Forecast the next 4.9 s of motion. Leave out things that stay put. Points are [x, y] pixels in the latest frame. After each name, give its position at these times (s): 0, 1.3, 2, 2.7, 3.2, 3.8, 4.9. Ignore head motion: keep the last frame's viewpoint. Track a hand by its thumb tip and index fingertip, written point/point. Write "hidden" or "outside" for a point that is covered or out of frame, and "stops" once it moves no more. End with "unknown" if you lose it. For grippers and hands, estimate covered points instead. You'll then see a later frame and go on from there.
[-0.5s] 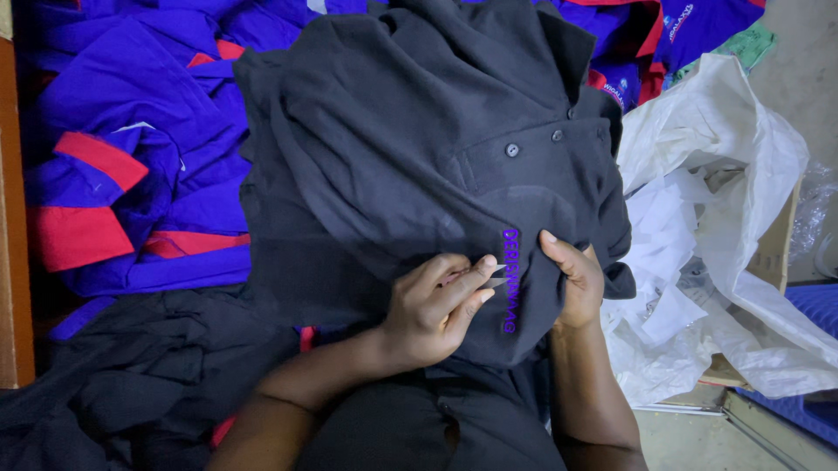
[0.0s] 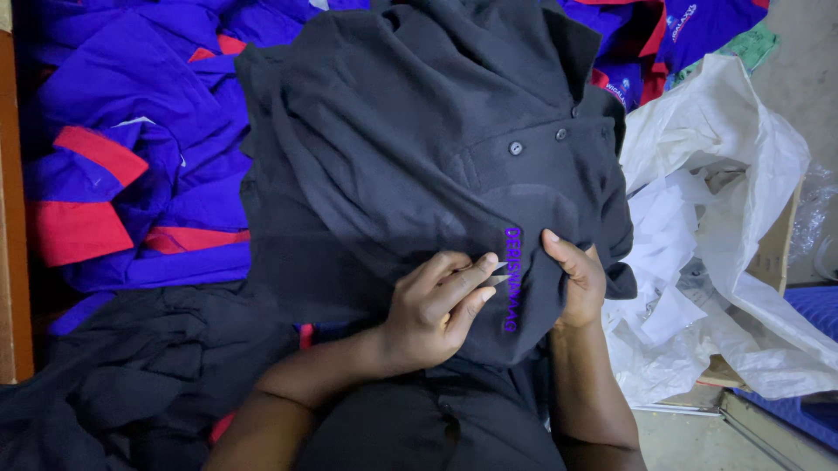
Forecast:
small metal thread snips: [494, 273] [493, 268] [492, 279] [494, 279] [498, 276] [493, 294] [500, 284]
left hand: [490, 296]/[495, 269] [490, 281]/[495, 269] [490, 299]/[497, 277] [489, 300]/[497, 277] [489, 288]/[499, 280] [488, 315]/[495, 292] [492, 300]/[499, 287]

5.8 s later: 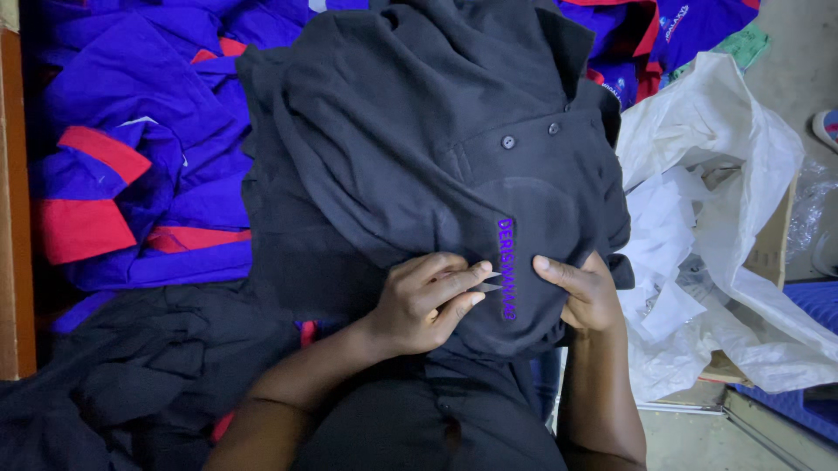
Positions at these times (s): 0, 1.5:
small metal thread snips: [486, 281] [494, 299]
left hand: [481, 299]/[492, 276] [493, 318]/[501, 296]
right hand: [539, 270]/[532, 236] [550, 250]/[547, 227]

